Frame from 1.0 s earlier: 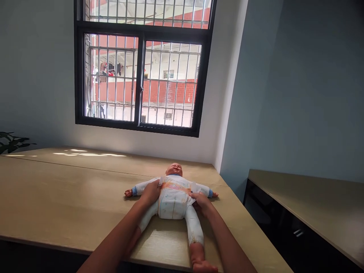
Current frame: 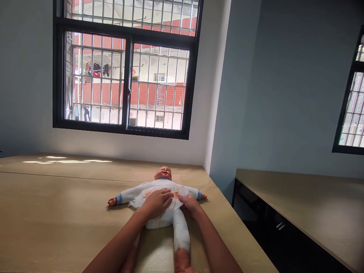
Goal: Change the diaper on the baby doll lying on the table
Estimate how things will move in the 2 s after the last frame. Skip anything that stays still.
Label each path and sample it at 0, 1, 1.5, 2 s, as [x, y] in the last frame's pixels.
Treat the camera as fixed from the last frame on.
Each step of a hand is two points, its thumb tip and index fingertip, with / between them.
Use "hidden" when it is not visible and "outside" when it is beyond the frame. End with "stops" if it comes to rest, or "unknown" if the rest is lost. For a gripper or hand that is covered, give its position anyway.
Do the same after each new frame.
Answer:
right hand: [178, 193]/[178, 195] [182, 197]/[182, 200] [180, 195]/[179, 196] [189, 182]/[180, 191]

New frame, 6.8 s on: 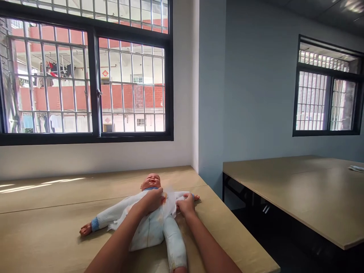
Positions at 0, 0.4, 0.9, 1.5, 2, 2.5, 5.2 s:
left hand: [162, 197]/[161, 197] [162, 202]/[165, 198] [170, 208]/[171, 210] [169, 217]/[174, 212] [166, 212]/[168, 208] [166, 210]/[170, 210] unknown

